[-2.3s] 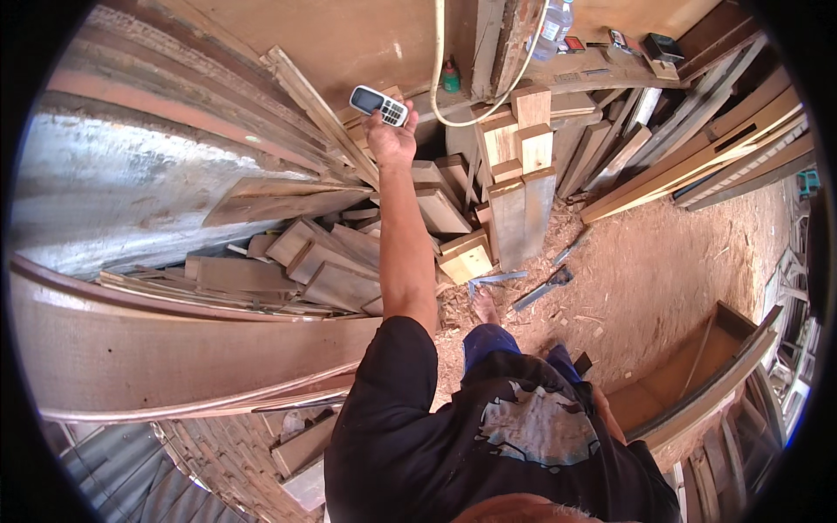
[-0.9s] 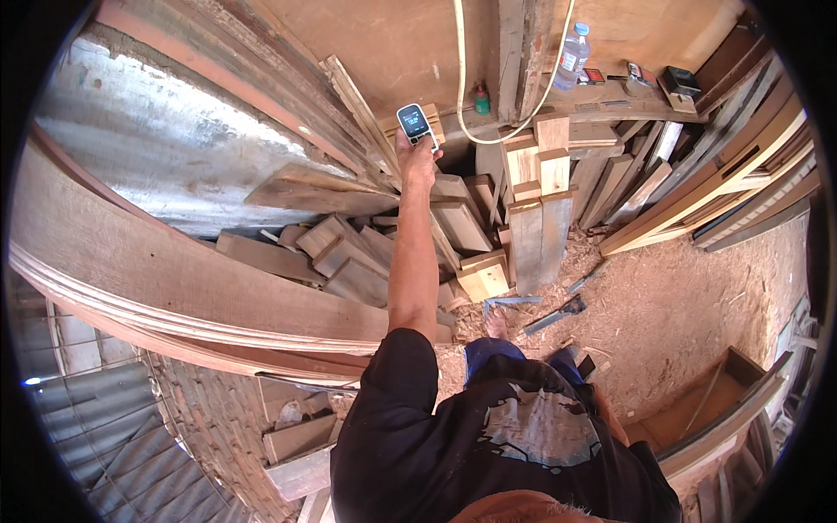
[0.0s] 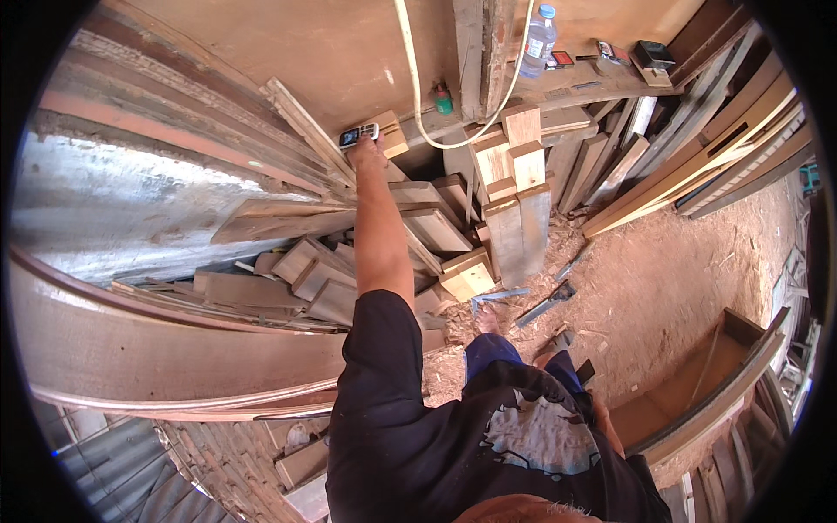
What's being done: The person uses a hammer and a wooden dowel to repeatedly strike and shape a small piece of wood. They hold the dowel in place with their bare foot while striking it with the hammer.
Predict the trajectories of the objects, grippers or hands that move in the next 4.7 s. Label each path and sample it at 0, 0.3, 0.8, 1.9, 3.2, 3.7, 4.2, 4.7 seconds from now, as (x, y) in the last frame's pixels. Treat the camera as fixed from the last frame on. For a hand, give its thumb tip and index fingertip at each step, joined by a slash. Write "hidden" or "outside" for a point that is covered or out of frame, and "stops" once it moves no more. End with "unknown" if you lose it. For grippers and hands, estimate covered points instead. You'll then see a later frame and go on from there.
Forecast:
black hatchet-style hammer: (587, 379) (585, 386) (586, 373) (591, 307) (605, 348) (581, 351) (562, 402) (555, 455)
left hand: (362, 130)/(358, 130) (359, 128)/(362, 135) (406, 151)/(408, 151) (549, 430)/(545, 428) (600, 467)/(592, 473) (604, 463)/(598, 472) stops
right hand: (575, 401)/(578, 395) (572, 409)/(574, 404) (576, 404)/(586, 393) (611, 319)/(608, 305) (638, 338)/(636, 326) (604, 347)/(601, 335) (557, 413)/(562, 403) (548, 464)/(552, 460)

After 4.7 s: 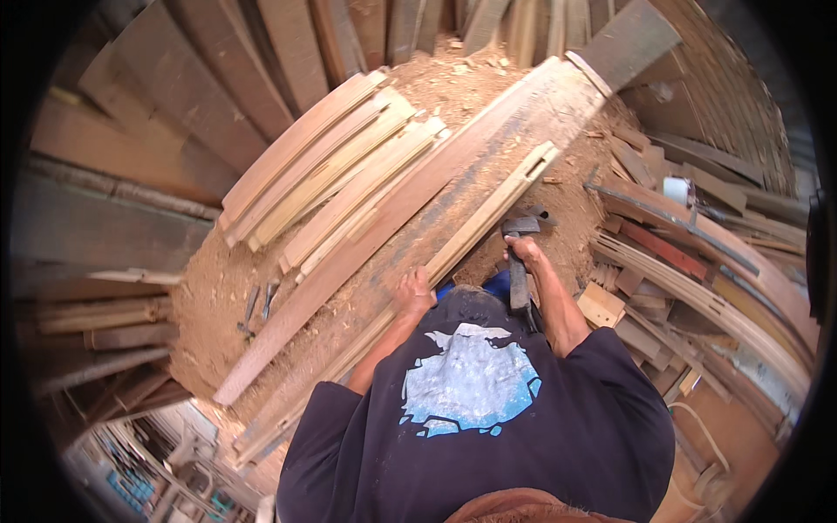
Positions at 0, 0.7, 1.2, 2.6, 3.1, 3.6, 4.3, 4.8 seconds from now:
black hatchet-style hammer: (518, 261) (521, 234) (531, 236) (549, 306) (584, 147) (563, 114) (564, 123) (564, 123)
chisel with round wooden handle: (268, 301) (268, 301) (268, 301) (278, 264) (377, 221) (519, 184) (562, 202) (578, 193)
left hand: (430, 291)/(422, 273) (429, 287)/(418, 272) (372, 277)/(350, 264) (291, 256)/(281, 244) (388, 220)/(378, 209) (526, 186)/(524, 168) (577, 243)/(583, 225) (595, 217)/(604, 187)
right hand: (506, 236)/(505, 244) (503, 239)/(509, 245) (529, 249)/(536, 251) (540, 302)/(543, 316) (572, 141)/(576, 150) (559, 158)/(569, 137) (547, 189)/(554, 171) (552, 188)/(558, 172)

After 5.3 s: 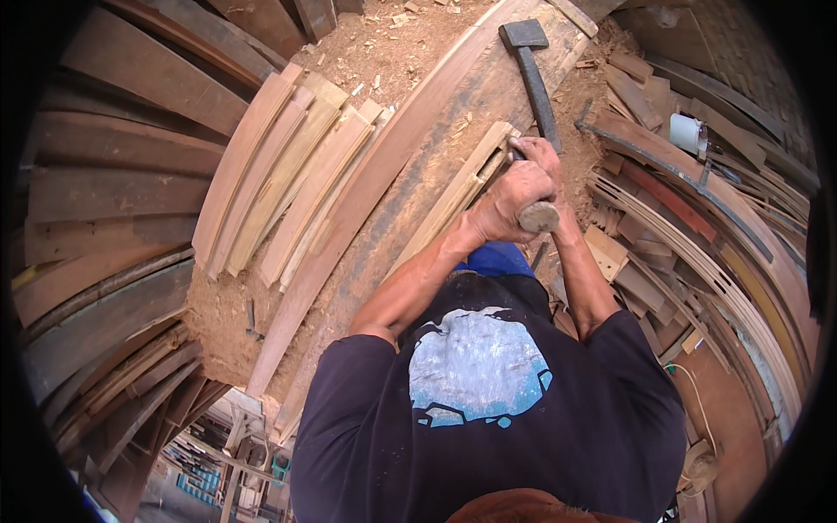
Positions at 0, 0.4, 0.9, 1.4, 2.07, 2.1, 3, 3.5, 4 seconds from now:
chisel with round wooden handle: (528, 191) (517, 208) (521, 189) (476, 241) (412, 247) (412, 247) (430, 252) (431, 250) (434, 245)
left hand: (541, 226)/(550, 206) (533, 239)/(540, 216) (532, 227)/(541, 204) (492, 257)/(499, 238) (419, 254)/(410, 239) (419, 253)/(409, 239) (440, 258)/(421, 236) (440, 255)/(422, 235) (439, 242)/(427, 233)
right hand: (513, 161)/(512, 144) (498, 176)/(500, 165) (500, 165)/(499, 151) (523, 197)/(523, 176) (585, 197)/(580, 182) (586, 189)/(582, 174) (525, 108)/(545, 87) (530, 105)/(545, 86) (530, 100)/(539, 86)

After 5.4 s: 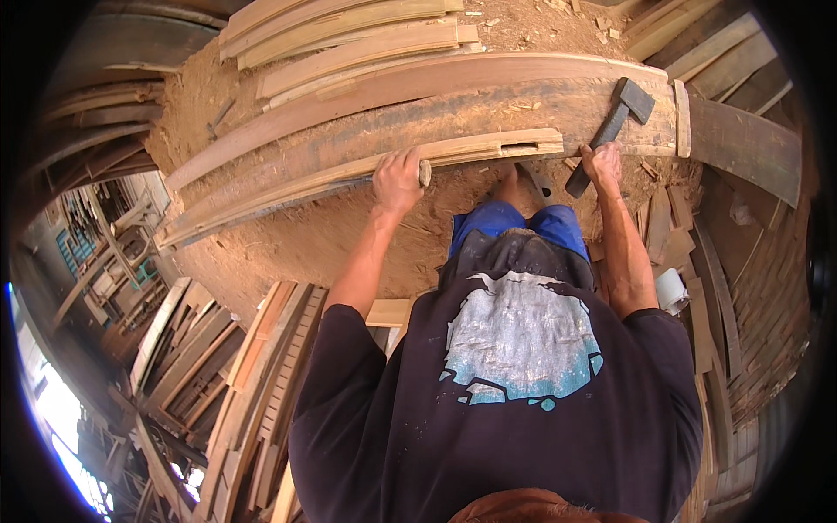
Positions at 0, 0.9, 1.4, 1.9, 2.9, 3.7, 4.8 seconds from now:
chisel with round wooden handle: (413, 174) (492, 257) (538, 202) (549, 278) (548, 288) (526, 297) (579, 216)
left hand: (418, 183)/(418, 149) (534, 268)/(537, 252) (409, 207)/(383, 167) (380, 173)/(375, 151) (402, 152)/(393, 124) (388, 142)/(386, 124) (424, 146)/(419, 129)
right hand: (583, 145)/(613, 148) (557, 207)/(546, 192) (525, 204)/(522, 194) (541, 272)/(541, 271) (540, 289)/(539, 291) (514, 303)/(514, 302) (567, 209)/(567, 206)

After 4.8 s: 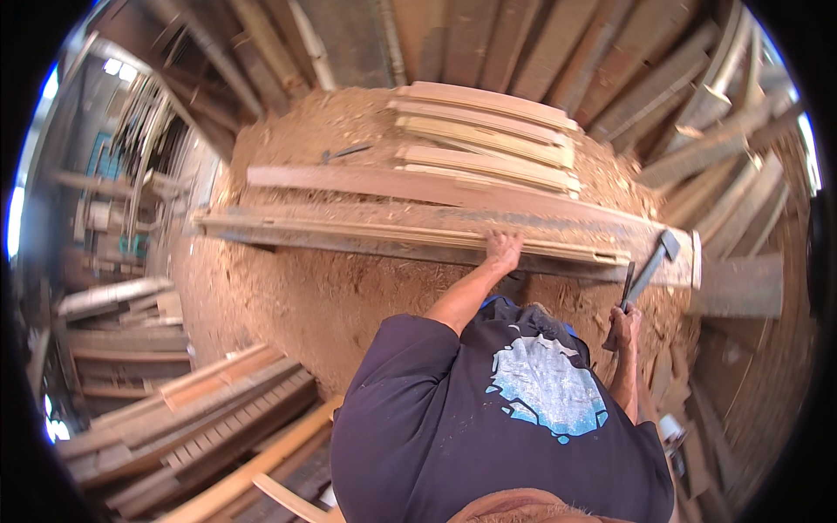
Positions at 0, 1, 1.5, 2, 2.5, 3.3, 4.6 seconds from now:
chisel with round wooden handle: (621, 309) (456, 355) (404, 352) (418, 378) (411, 382) (377, 375) (395, 367)
left hand: (515, 244)/(515, 232) (441, 355)/(446, 351) (387, 350)/(390, 348) (407, 378)/(409, 375) (397, 383)/(400, 376) (376, 364)/(374, 372) (396, 357)/(393, 366)
right hand: (613, 302)/(612, 302) (497, 286)/(492, 279) (403, 263)/(401, 259) (366, 220)/(365, 211) (423, 187)/(426, 176) (387, 194)/(393, 182) (394, 183)/(401, 179)

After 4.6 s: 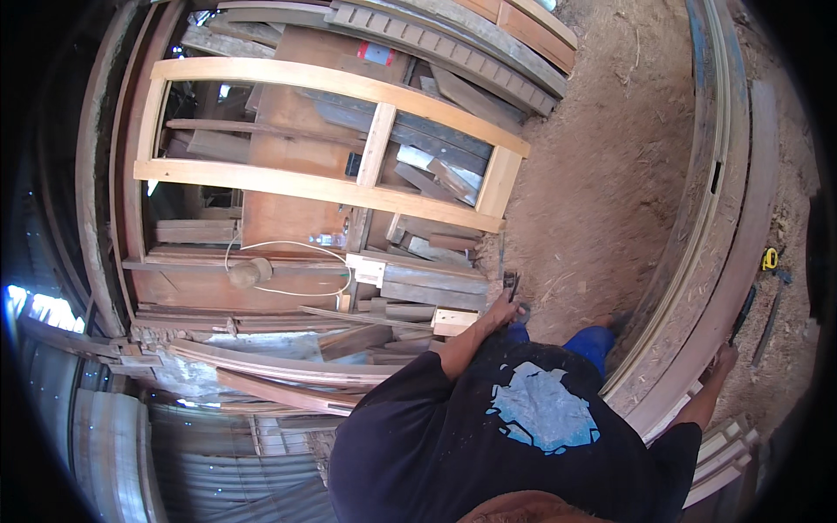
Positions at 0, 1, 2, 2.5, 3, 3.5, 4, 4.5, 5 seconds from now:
chisel with round wooden handle: (511, 295) (510, 289) (488, 335) (502, 353) (495, 344) (470, 323) (471, 357) (486, 356) (534, 407)
slim dark chisel: (743, 314) (661, 446) (624, 446) (677, 421) hidden hidden hidden (635, 455) (635, 455)
left hand: (518, 304)/(517, 288) (519, 280)/(521, 285) (498, 330)/(498, 330) (504, 341)/(506, 341) (489, 330)/(493, 330) (472, 333)/(475, 327) (467, 362)/(469, 353) (481, 369)/(481, 360) (529, 419)/(529, 401)
right hand: (726, 339)/(729, 344) (632, 447)/(634, 446) (611, 459)/(615, 457) (646, 443)/(648, 446) (606, 431)/(621, 435) (566, 464)/(582, 481) (560, 461)/(570, 464) (538, 505)/(541, 501) (507, 484)/(503, 485)

